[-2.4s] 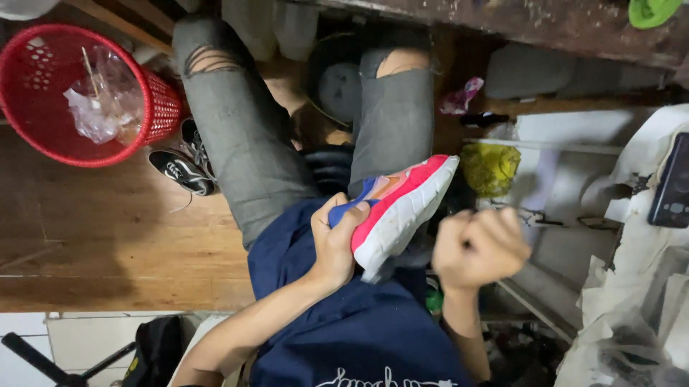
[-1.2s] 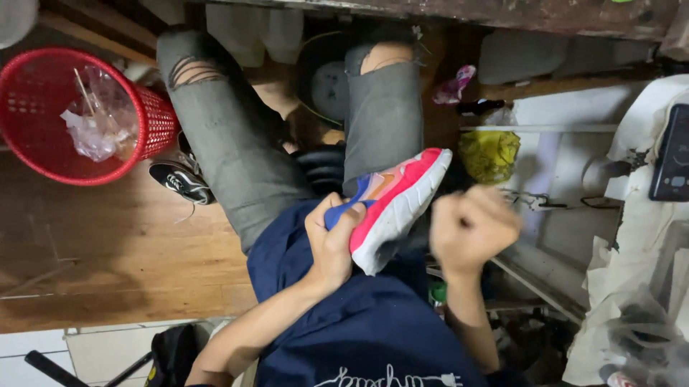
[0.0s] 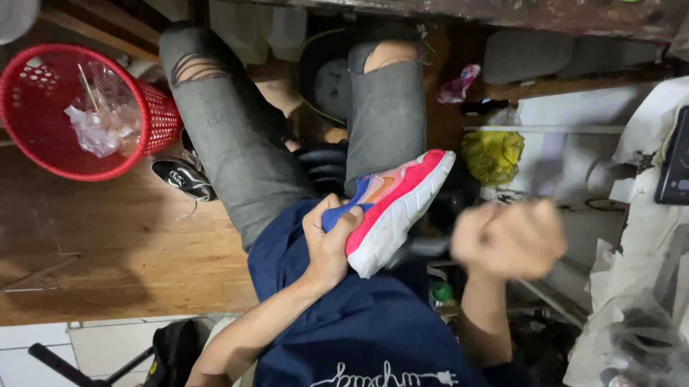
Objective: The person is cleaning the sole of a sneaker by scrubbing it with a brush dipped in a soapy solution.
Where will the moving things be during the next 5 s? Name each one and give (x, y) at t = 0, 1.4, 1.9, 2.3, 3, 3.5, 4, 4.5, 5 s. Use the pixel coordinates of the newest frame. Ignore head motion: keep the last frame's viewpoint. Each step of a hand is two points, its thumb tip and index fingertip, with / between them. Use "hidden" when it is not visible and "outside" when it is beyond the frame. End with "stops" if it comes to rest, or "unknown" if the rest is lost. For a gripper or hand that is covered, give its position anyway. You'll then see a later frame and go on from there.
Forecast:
pink and blue sneaker with white sole: (393, 206) (388, 209) (388, 202) (386, 204) (385, 204) (389, 203) (384, 196) (385, 177) (388, 178)
black toothbrush: (433, 247) (405, 258) (392, 260) (415, 247) (414, 230) (411, 258) (425, 242) (424, 210) (410, 230)
left hand: (358, 208)/(342, 230) (353, 207)/(340, 228) (341, 200)/(333, 222) (335, 196)/(329, 224) (340, 199)/(327, 224) (347, 197)/(333, 224) (338, 186)/(328, 214) (333, 176)/(348, 182) (339, 169)/(357, 177)
right hand: (489, 207)/(482, 250) (457, 206)/(452, 249) (445, 194)/(443, 239) (461, 187)/(457, 235) (461, 185)/(460, 227) (469, 198)/(464, 241) (479, 188)/(473, 228) (469, 179)/(463, 216) (465, 186)/(456, 224)

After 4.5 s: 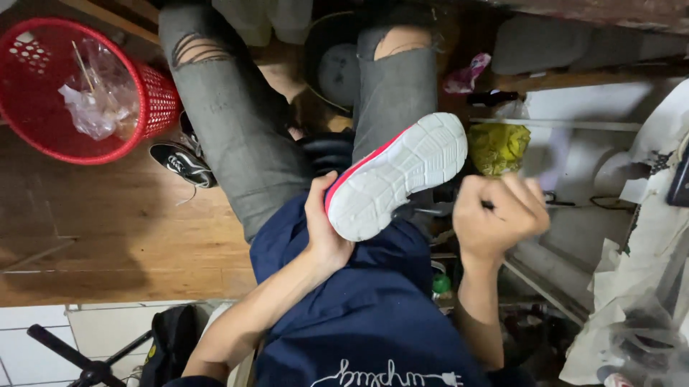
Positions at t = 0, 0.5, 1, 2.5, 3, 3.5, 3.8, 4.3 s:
black toothbrush: (436, 211) (421, 231) (413, 226) (408, 243) (439, 220) (440, 203) (438, 200) (414, 232)
left hand: (343, 172)/(358, 179) (349, 165)/(367, 173) (349, 163)/(365, 170) (355, 162)/(363, 171) (356, 155)/(367, 165) (357, 156)/(366, 167) (354, 156)/(360, 167) (349, 169)/(350, 186)
right hand: (485, 181)/(476, 219) (481, 189)/(470, 227) (472, 177)/(467, 219) (475, 197)/(462, 238) (496, 190)/(484, 225) (487, 172)/(478, 211) (487, 167)/(477, 210) (469, 177)/(464, 219)

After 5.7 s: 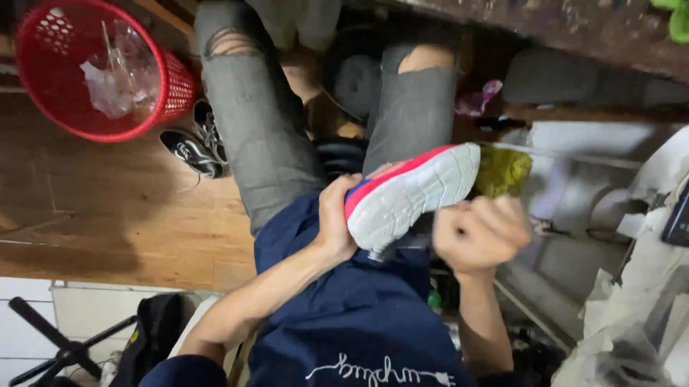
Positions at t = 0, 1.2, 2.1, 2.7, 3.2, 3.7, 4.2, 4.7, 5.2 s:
black toothbrush: (418, 241) (416, 243) (433, 241) (453, 217) (433, 236) (419, 232) (442, 212) (456, 186) (416, 230)
left hand: (363, 176)/(366, 186) (373, 157)/(393, 165) (372, 159)/(390, 169) (371, 159)/(385, 171) (371, 161)/(382, 176) (371, 154)/(380, 173) (369, 155)/(377, 174) (367, 165)/(371, 184) (359, 173)/(363, 187)
right hand: (481, 199)/(471, 239) (476, 199)/(472, 237) (488, 203)/(477, 241) (504, 195)/(488, 230) (489, 204)/(477, 239) (482, 191)/(479, 230) (495, 171)/(485, 208) (507, 162)/(494, 200) (478, 183)/(463, 224)

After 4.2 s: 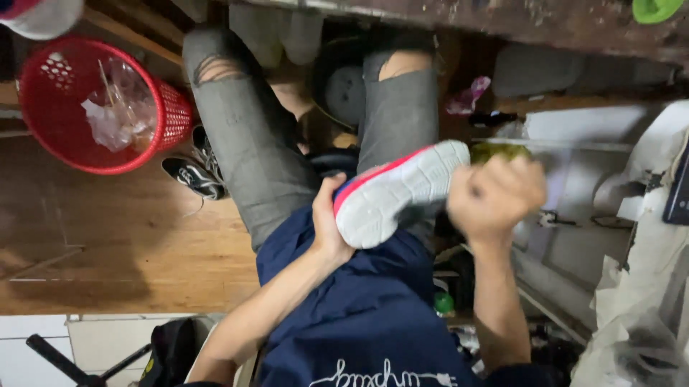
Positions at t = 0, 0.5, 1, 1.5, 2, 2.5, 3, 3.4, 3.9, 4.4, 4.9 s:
pink and blue sneaker with white sole: (398, 190) (399, 184) (397, 194) (404, 192) (398, 199) (398, 199) (401, 200) (405, 198) (405, 199) (388, 188) (356, 155)
black toothbrush: (434, 207) (444, 181) (406, 227) (395, 251) (418, 215) (396, 245) (401, 244) (421, 229) (437, 222) (531, 119) outside
left hand: (356, 158)/(365, 176) (356, 167)/(362, 185) (352, 176)/(356, 189) (356, 183)/(358, 196) (351, 184)/(349, 201) (354, 184)/(349, 204) (356, 185)/(349, 207) (361, 186)/(353, 208) (362, 186)/(352, 210) (331, 167)/(371, 161) (293, 138)/(312, 148)
right hand: (482, 163)/(476, 200) (492, 152)/(483, 192) (462, 176)/(452, 217) (459, 192)/(451, 235) (468, 176)/(459, 216) (458, 194)/(448, 225) (461, 187)/(454, 228) (474, 182)/(473, 223) (485, 178)/(484, 220) (608, 57)/(576, 121) outside

